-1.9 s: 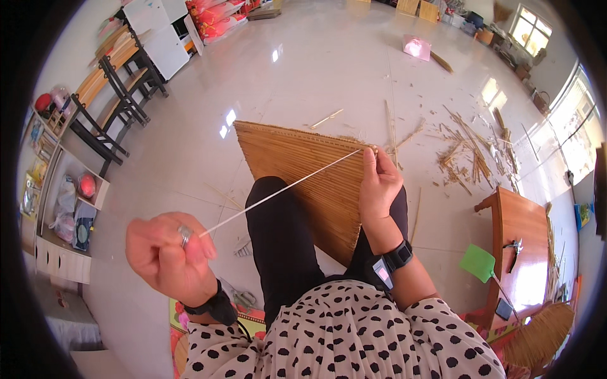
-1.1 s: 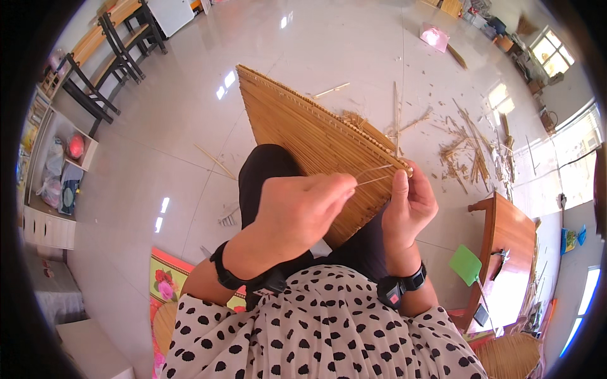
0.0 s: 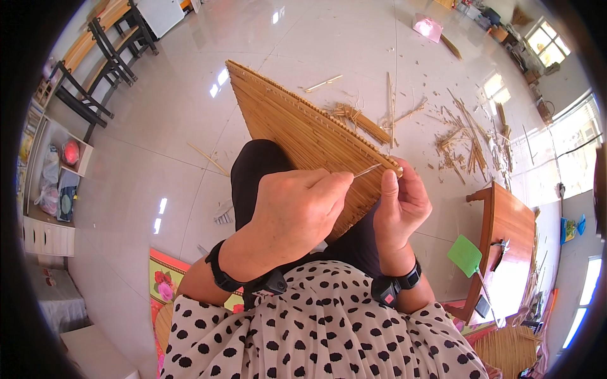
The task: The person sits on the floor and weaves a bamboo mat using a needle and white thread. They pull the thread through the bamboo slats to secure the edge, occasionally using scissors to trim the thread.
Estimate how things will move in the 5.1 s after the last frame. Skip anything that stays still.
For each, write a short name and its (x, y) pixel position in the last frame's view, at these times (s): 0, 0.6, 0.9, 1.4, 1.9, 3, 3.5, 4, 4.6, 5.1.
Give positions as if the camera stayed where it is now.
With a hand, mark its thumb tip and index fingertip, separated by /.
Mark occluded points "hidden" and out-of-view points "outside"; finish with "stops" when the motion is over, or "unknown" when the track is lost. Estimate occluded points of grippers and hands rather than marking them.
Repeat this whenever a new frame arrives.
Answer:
square bamboo mat: (306, 139) (306, 140) (306, 147) (289, 137) (296, 129) (304, 152) (303, 152) (299, 150) (303, 157) (304, 155)
metal needle: (366, 171) (365, 172) (351, 177) (308, 153) (292, 117) (290, 216) (289, 218) (290, 216) (300, 211) (303, 211)
white thread: (364, 173) (363, 175) (350, 180) (306, 156) (291, 144) (289, 217) (289, 219) (290, 221) hidden hidden
left hand: (339, 185)/(346, 176) (337, 188)/(344, 179) (328, 192)/(335, 183) (293, 165)/(292, 159) (278, 124)/(279, 120) (275, 218)/(286, 211) (277, 218)/(287, 211) (278, 218)/(288, 211) (285, 222)/(304, 208) (280, 221)/(310, 206)
right hand: (383, 171)/(393, 157) (379, 172)/(389, 158) (362, 181)/(373, 165) (317, 154)/(331, 139) (307, 108)/(316, 101) (308, 236)/(318, 202) (304, 232)/(317, 202) (309, 226)/(317, 203) (317, 222)/(324, 200) (318, 221)/(326, 202)

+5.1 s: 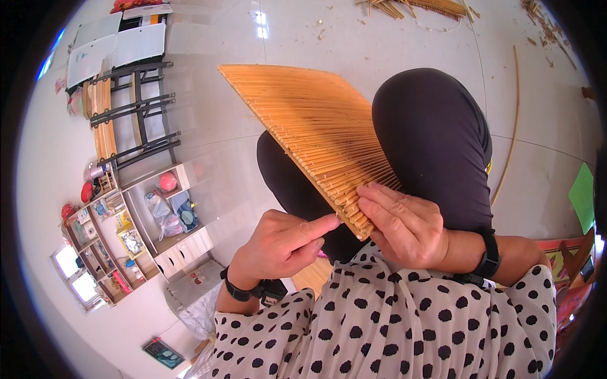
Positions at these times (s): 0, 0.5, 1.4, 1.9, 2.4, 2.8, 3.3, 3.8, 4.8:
square bamboo mat: (318, 128) (319, 130) (319, 133) (317, 133) (316, 134) (306, 141) (254, 158) (328, 145) (411, 116)
metal needle: (340, 216) (339, 217) hidden hidden (372, 207) (371, 199) hidden hidden (334, 168)
white thread: hidden (327, 212) hidden hidden hidden (325, 210) hidden hidden (359, 240)
left hand: (316, 236)/(342, 215) (310, 232)/(339, 215) (324, 223)/(336, 216) (325, 227)/(331, 221) (338, 218)/(324, 214) (317, 212)/(310, 200) (321, 177)/(324, 155) (342, 185)/(345, 176) (341, 192)/(355, 191)
right hand: (372, 214)/(369, 197) (374, 215)/(368, 197) (369, 224)/(365, 199) (371, 220)/(365, 199) (370, 220)/(365, 199) (363, 209)/(355, 190) (358, 177)/(343, 164) (381, 189)/(359, 180) (415, 227)/(397, 216)

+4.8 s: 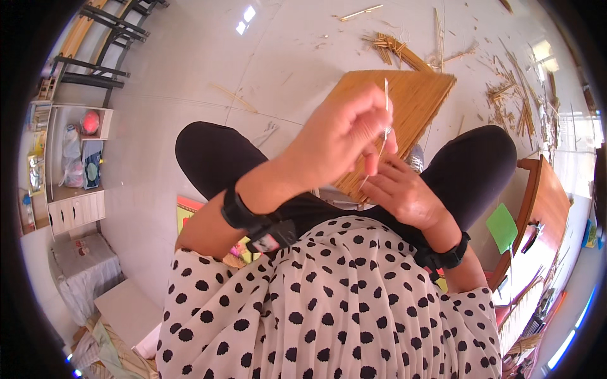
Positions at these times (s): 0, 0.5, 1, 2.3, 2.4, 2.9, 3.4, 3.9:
square bamboo mat: (403, 112) (361, 127) (381, 126) (361, 118) (366, 116) (382, 103) (396, 91) (394, 94)
metal needle: (387, 98) hidden hidden hidden (385, 170) (406, 153) (423, 138) (411, 144)
white thread: (375, 163) (323, 90) (354, 157) (392, 168) (383, 163) (388, 137) (425, 168) (429, 147)
left hand: (387, 114)/(388, 121) outside (338, 99)/(345, 96) (387, 171)/(383, 180) (379, 157)/(383, 161) (372, 172)/(378, 162) (408, 169)/(416, 162) (388, 148)/(405, 131)
right hand: (376, 199)/(367, 183) (384, 189)/(372, 167) (395, 194)/(384, 172) (401, 195)/(393, 174) (402, 194)/(393, 174) (430, 153)/(442, 137) (439, 146)/(441, 127) (453, 148)/(460, 136)

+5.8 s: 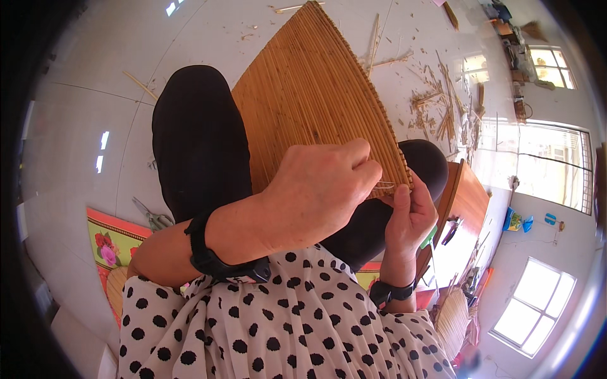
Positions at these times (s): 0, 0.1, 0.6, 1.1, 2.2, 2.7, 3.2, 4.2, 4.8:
square bamboo mat: (313, 109) (313, 109) (312, 109) (313, 109) (308, 102) (293, 97) (276, 113) (273, 120) (268, 121)
metal needle: (384, 184) (384, 183) (384, 184) (386, 186) hidden (320, 169) hidden hidden hidden
white thread: (384, 188) (384, 188) (383, 188) (385, 189) hidden (318, 176) hidden hidden hidden
left hand: (358, 186)/(358, 184) (358, 185)/(357, 183) (357, 186)/(357, 184) (358, 188)/(354, 187) (359, 186)/(352, 185) (293, 172)/(304, 166) (228, 205)/(250, 193) (221, 208)/(235, 205) (216, 214)/(233, 206)
right hand: (399, 182)/(402, 166) (398, 182)/(402, 166) (398, 181)/(401, 166) (398, 181)/(401, 167) (366, 194)/(387, 163) (311, 180)/(337, 143) (268, 209)/(284, 168) (252, 225)/(263, 186) (252, 228)/(266, 184)

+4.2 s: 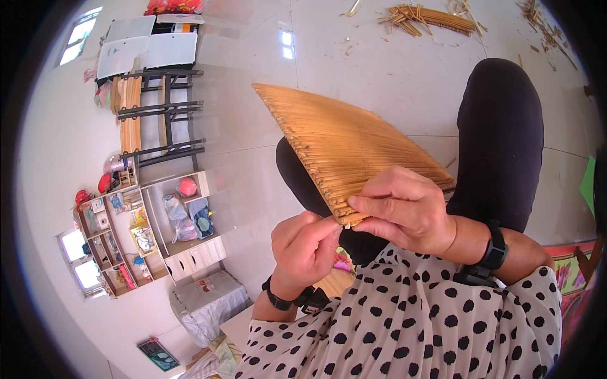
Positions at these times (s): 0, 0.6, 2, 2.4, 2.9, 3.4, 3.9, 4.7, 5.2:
square bamboo mat: (349, 147) (346, 149) (344, 133) (350, 133) (351, 137) (354, 144) (350, 138) (347, 141) (343, 139)
white thread: hidden hidden hidden (353, 200) (350, 206) (346, 212) (347, 212) hidden hidden
left hand: (337, 222)/(338, 220) (335, 226)/(339, 220) (341, 203)/(347, 193) (344, 203)/(346, 187) (347, 196)/(346, 194) (337, 212)/(341, 203) (330, 207)/(335, 201) (334, 209)/(335, 208) (352, 211)/(338, 207)
right hand: (358, 232)/(352, 203) (360, 234)/(358, 200) (370, 207)/(369, 179) (374, 193)/(370, 166) (373, 202)/(370, 173) (373, 204)/(368, 178) (374, 202)/(369, 173) (366, 218)/(364, 189) (369, 221)/(370, 194)

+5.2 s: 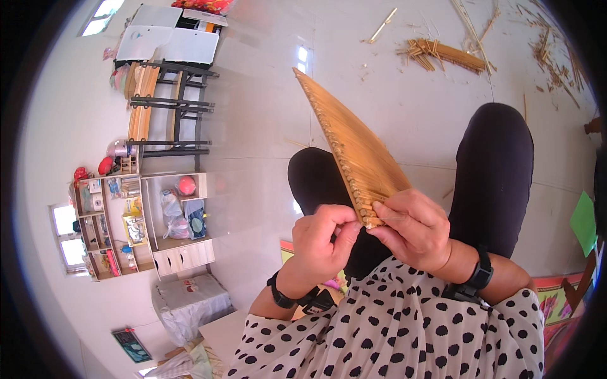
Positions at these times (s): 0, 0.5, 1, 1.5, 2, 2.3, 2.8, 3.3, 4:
square bamboo mat: (358, 156) (356, 140) (375, 121) (350, 119) (367, 111) (353, 138) (360, 147) (356, 143) (384, 153)
metal needle: hidden hidden hidden hidden (318, 108) (283, 150) (299, 154) (373, 152) (422, 141)
left hand: (359, 220)/(348, 214) (378, 211)/(372, 208) (415, 202)/(392, 157) (364, 160)/(338, 125) (317, 121)/(305, 85) (286, 150)/(270, 113) (295, 148)/(280, 117) (344, 130)/(353, 89) (378, 124)/(380, 100)
right hand: (372, 231)/(377, 205) (388, 213)/(395, 191) (412, 179)/(410, 156) (394, 166)/(375, 147) (430, 126)/(427, 95) (440, 137)/(436, 113) (429, 152)/(425, 131) (392, 149)/(394, 124) (433, 141)/(438, 124)

